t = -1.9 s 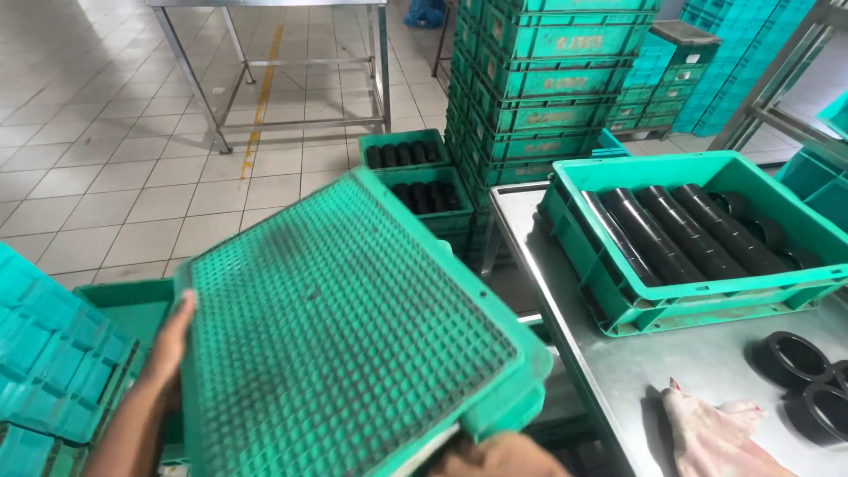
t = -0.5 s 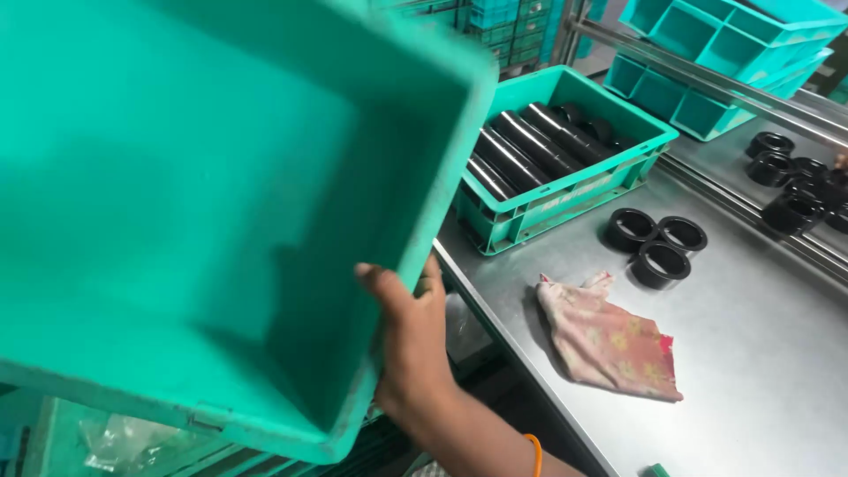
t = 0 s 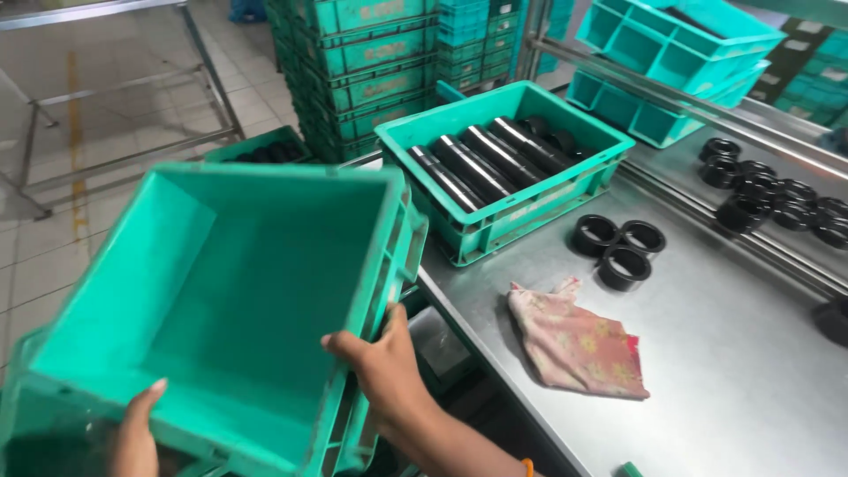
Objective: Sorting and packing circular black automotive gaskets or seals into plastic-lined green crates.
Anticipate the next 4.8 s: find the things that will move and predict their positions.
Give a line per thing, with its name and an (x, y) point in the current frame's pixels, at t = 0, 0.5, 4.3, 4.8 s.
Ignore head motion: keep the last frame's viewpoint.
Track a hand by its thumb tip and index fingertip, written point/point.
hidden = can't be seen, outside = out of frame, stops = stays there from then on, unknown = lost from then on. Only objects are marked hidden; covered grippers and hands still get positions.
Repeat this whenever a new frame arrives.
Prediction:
green plastic crate: (232, 311) (327, 215) hidden (503, 108)
clear plastic liner: hidden hidden (459, 345) (435, 329)
left hand: (150, 401)/(140, 390) (227, 212)/(236, 202) (445, 396)/(445, 401) (427, 357)/(423, 355)
right hand: (326, 342)/(356, 306) (412, 324)/(432, 281) unknown

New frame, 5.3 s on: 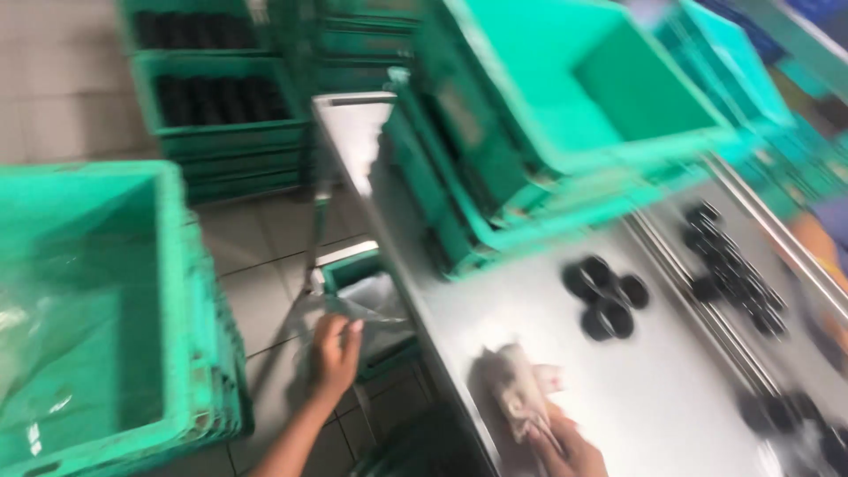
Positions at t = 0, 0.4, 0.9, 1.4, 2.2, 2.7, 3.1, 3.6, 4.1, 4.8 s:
pink cloth rag: (519, 394) outside (584, 384) (507, 386) (35, 403) (202, 378) (202, 378) hidden hidden hidden
clear plastic liner: (347, 315) (366, 400) (385, 411) (376, 433) (315, 433) (343, 432) (468, 465) (623, 290) (553, 123) (512, 147)
left hand: (357, 323)/(351, 329) (336, 350)/(325, 355) (371, 366)/(359, 375) (364, 393)/(344, 403) (353, 406)/(346, 393) (350, 335)/(345, 328) (296, 423)/(312, 406) (545, 67)/(557, 54) (513, 25)/outside (497, 169)/(451, 120)
right hand: (544, 450)/(535, 439) outside (508, 358)/(550, 356) (453, 396)/(473, 365) (213, 397)/(134, 368) (333, 464)/(359, 380) outside outside (700, 33)/outside (590, 129)/(582, 72)

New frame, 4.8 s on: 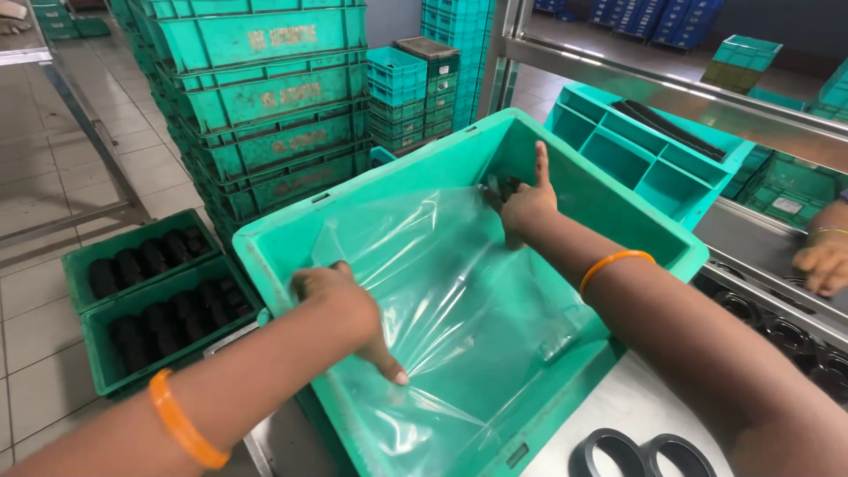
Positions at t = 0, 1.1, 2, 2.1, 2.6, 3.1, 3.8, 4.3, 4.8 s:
clear plastic liner: (437, 311) (444, 292) stops
black ring seal: (610, 458) (610, 458) (609, 473) outside outside outside (436, 389) (433, 451) hidden
black ring seal: (678, 460) (678, 460) outside outside outside outside (411, 309) (417, 427) hidden
black ring seal: outside outside outside outside outside outside (447, 412) outside hidden
left hand: (402, 389)/(338, 331) (390, 407)/(372, 384) outside/(600, 471) outside outside outside/(704, 458) (451, 395)/(441, 391) unknown
right hand: (523, 250)/(488, 194) outside outside outside outside outside (415, 333)/(394, 308) (461, 473)/(437, 424) outside

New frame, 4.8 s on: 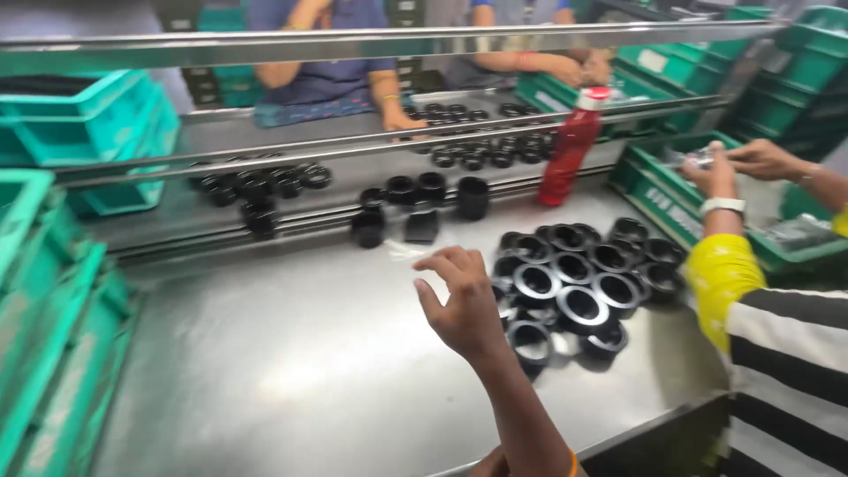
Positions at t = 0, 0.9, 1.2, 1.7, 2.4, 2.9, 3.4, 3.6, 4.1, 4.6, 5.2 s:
black ring seal: hidden (451, 326) (429, 342) (415, 370) (414, 349) (424, 350) (399, 342) (394, 350) (388, 363) (321, 354) (282, 367)
black ring seal: hidden hidden hidden hidden (520, 294) (520, 294) (520, 294) (520, 294) (520, 294) (509, 292) (425, 348)
right hand: (417, 285)/(423, 266) (468, 324)/(445, 291) (425, 340)/(410, 331) (526, 309)/(506, 310) (418, 356)/(401, 348) (417, 346)/(406, 332) (411, 354)/(402, 333) (409, 369)/(398, 321) (402, 411)/(384, 380) (476, 311)/(475, 286) (434, 348)/(412, 330)

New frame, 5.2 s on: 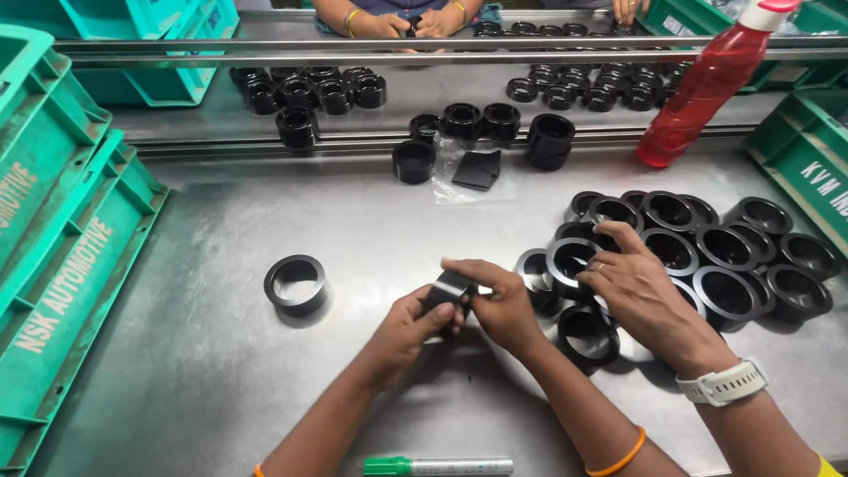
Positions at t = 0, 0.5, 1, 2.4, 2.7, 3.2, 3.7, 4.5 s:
black ring seal: (449, 297) (458, 298) (454, 296) (444, 299) (416, 286) (403, 302) (374, 290) (251, 283)
black ring seal: hidden (577, 269) (577, 269) (577, 269) (577, 269) (577, 269) (577, 269) (499, 269)
left hand: (450, 309)/(462, 306) (468, 330)/(475, 313) (463, 332)/(470, 307) (428, 290)/(445, 301) (370, 277)/(416, 275) (364, 271)/(421, 264) (405, 297)/(357, 232) (374, 271)/(343, 237)
right hand: (461, 299)/(439, 273) (457, 301)/(447, 287) (450, 302)/(437, 281) (459, 275)/(436, 281) (430, 331)/(425, 266) (419, 336)/(405, 285) (481, 279)/(495, 256) (503, 297)/(487, 264)

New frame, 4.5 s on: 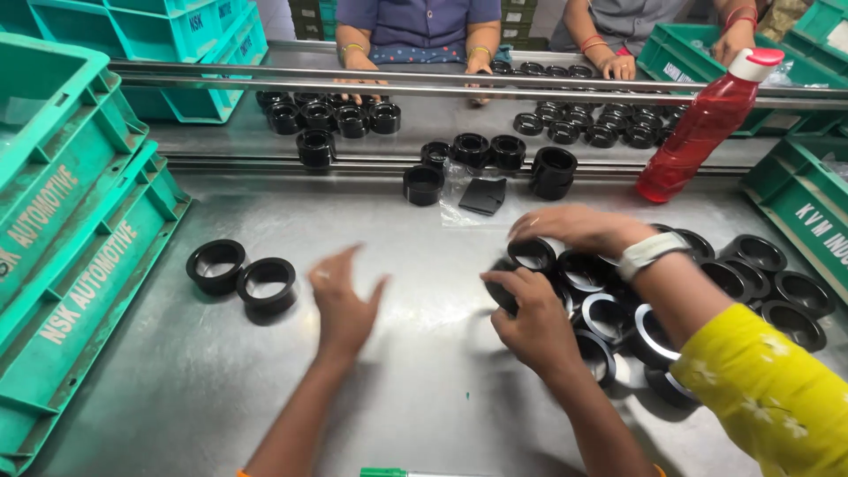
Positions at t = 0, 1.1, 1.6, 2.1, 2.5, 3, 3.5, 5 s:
black ring seal: (506, 285) (465, 314) (461, 317) (455, 309) (435, 301) (426, 324) (370, 303) (233, 331)
left hand: (385, 282)/(358, 248) (468, 341)/(473, 322) (473, 354)/(476, 324) (455, 331)/(460, 319) (387, 280)/(436, 292) (386, 279)/(442, 285) (400, 323)/(376, 248) (451, 327)/(450, 324)
right hand: (508, 312)/(494, 280) (463, 317)/(457, 289) (459, 321)/(446, 303) (470, 315)/(456, 282) (442, 326)/(451, 281) (440, 338)/(429, 293) (417, 346)/(415, 341) (470, 310)/(452, 283)

